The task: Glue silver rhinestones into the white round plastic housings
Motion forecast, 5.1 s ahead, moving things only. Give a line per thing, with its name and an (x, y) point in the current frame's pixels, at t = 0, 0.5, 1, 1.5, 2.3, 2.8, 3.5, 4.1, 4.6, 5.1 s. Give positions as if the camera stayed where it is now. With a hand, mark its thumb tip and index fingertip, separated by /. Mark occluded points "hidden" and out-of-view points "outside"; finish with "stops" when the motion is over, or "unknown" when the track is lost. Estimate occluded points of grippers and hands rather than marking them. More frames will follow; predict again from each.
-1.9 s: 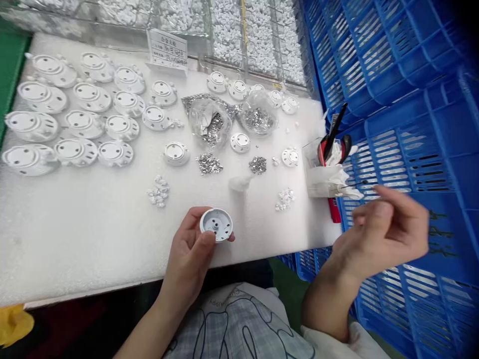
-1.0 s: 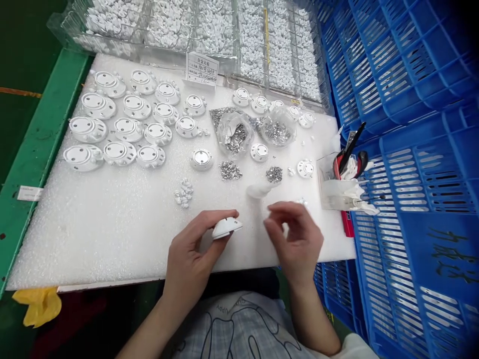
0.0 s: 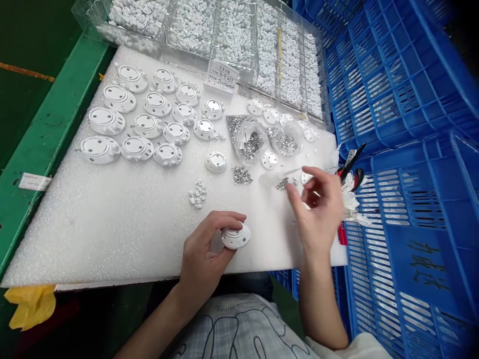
white oval plastic housing: (236, 236) (232, 238) (233, 240) (235, 235) (244, 237) stops
translucent glue bottle: (274, 178) (274, 178) (274, 178) (273, 180) (314, 210) (305, 216) (302, 216) (304, 215) (301, 217) (300, 217)
left hand: (238, 234)/(243, 233) (235, 234)/(237, 233) (238, 235)/(241, 233) (238, 230)/(246, 229) (240, 228)/(252, 228) stops
right hand: (291, 187)/(304, 175) (240, 185)/(234, 189) (255, 211)/(251, 214) (266, 182)/(275, 185) (309, 199)/(300, 222) (298, 203)/(295, 229) (293, 203)/(295, 229) (298, 200)/(298, 230) (293, 203)/(297, 231) (293, 203)/(295, 231)

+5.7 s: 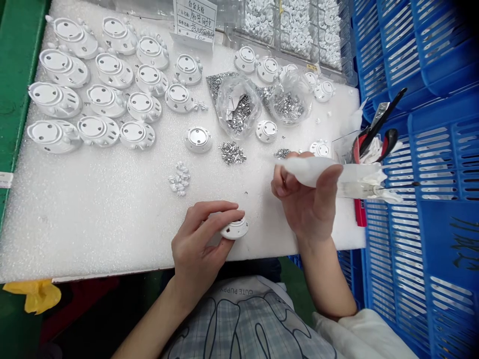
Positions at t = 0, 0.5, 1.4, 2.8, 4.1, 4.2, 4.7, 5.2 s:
white oval plastic housing: (235, 228) (233, 229) (231, 230) (233, 234) (236, 241) stops
translucent glue bottle: (311, 171) (260, 167) stops
thin metal rod tool: (397, 185) hidden hidden hidden (399, 181) (400, 182) (377, 211) (321, 214)
tiny silver rhinestone: (246, 192) (246, 192) (250, 192) (249, 214) (260, 217) stops
left hand: (231, 217)/(245, 217) (231, 217)/(242, 216) (231, 222)/(242, 216) (232, 235)/(251, 224) (255, 233)/(256, 227) (256, 234)/(255, 225) (253, 240)/(254, 225) (255, 241)/(254, 226)
right hand: (331, 167)/(288, 184) (256, 179)/(263, 160) (253, 192)/(250, 198) (253, 210)/(246, 218) (395, 179)/(394, 184) (401, 181)/(394, 188) (451, 207)/(420, 219) (363, 202)/(341, 217)

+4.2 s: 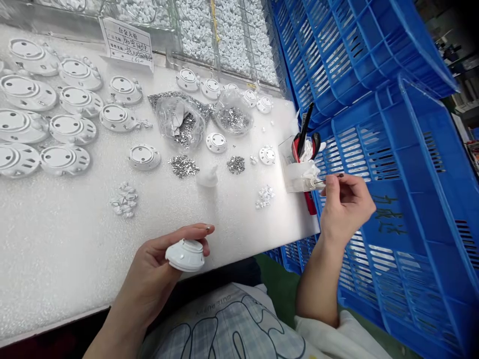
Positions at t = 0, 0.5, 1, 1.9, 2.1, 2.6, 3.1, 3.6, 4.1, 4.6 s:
white oval plastic housing: (186, 255) (185, 255) (185, 257) (181, 257) (187, 255) (194, 255) (209, 261) (215, 257) (195, 242) (193, 244)
thin metal rod tool: (326, 176) (304, 202) (257, 213) (370, 197) (371, 196) hidden hidden hidden hidden (319, 176)
tiny silver rhinestone: (208, 226) (206, 230) (206, 229) (205, 229) (210, 228) (213, 227) (216, 227) (230, 227) (211, 242) (203, 242)
left hand: (207, 244)/(207, 236) (205, 251)/(207, 236) (207, 251)/(205, 237) (199, 249)/(198, 237) (204, 251)/(204, 239) (210, 251)/(213, 237) (215, 253)/(223, 235) (212, 251)/(232, 235) (198, 235)/(202, 239) (196, 229)/(199, 240)
right hand: (326, 175)/(325, 181) (339, 192)/(330, 204) (278, 199)/(272, 213) (392, 189)/(384, 207) (387, 190)/(382, 208) (280, 212)/(283, 217) (225, 233)/(212, 225) (228, 228)/(229, 232) (214, 243)/(211, 246) (208, 242)/(204, 246)

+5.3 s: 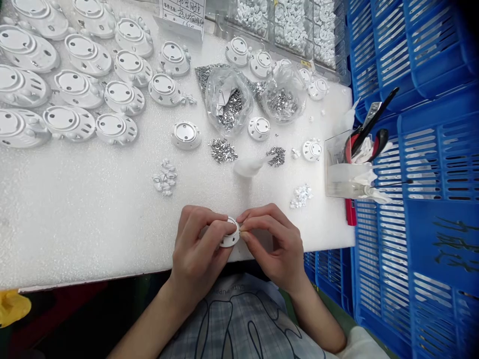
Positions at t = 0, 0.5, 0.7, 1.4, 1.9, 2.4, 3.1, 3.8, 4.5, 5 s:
white oval plastic housing: (228, 232) (226, 233) (227, 232) (229, 233) (227, 234) (227, 233) (229, 244) (236, 240) stops
left hand: (232, 221)/(235, 232) (233, 222)/(234, 234) (231, 221)/(234, 233) (233, 222)/(237, 235) (231, 221)/(234, 237) (229, 220)/(233, 234) (239, 238)/(231, 240) (242, 237)/(236, 236) (237, 232)/(240, 235) (238, 231)/(242, 233)
right hand: (241, 231)/(238, 236) (238, 231)/(236, 236) (238, 231)/(237, 234) (241, 232)/(241, 237) (240, 230)/(240, 237) (238, 231)/(238, 236) (237, 240)/(242, 231) (246, 235)/(247, 236) (241, 242)/(248, 235) (249, 242)/(249, 237)

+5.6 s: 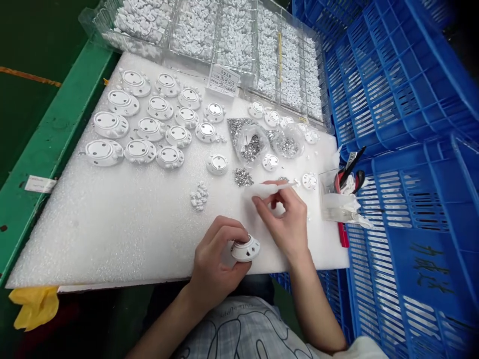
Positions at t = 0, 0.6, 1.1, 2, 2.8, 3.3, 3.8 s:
white oval plastic housing: (245, 249) (246, 252) (233, 273) (238, 250) (256, 245) stops
translucent glue bottle: (261, 191) (231, 183) stops
small white plastic piece: hidden hidden hidden (263, 222) (265, 242) stops
left hand: (243, 245)/(251, 247) (244, 248)/(251, 252) (242, 268)/(236, 267) (237, 243)/(241, 245) (253, 238)/(262, 239) stops
right hand: (254, 197)/(257, 197) (227, 187)/(228, 183) (219, 213)/(217, 215) (261, 227)/(264, 225) (264, 244)/(262, 239) stops

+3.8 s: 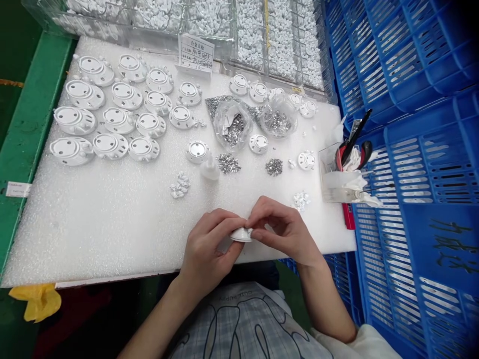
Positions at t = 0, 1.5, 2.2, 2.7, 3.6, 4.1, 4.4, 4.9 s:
left hand: (239, 229)/(249, 227) (241, 233)/(247, 220) (247, 243)/(260, 219) (249, 247)/(256, 223) (247, 253)/(252, 229) (246, 258)/(255, 232) stops
right hand: (247, 235)/(244, 230) (249, 224)/(243, 226) (251, 224)/(250, 224) (247, 228)/(254, 225) (240, 237)/(249, 231) (242, 237)/(251, 233) stops

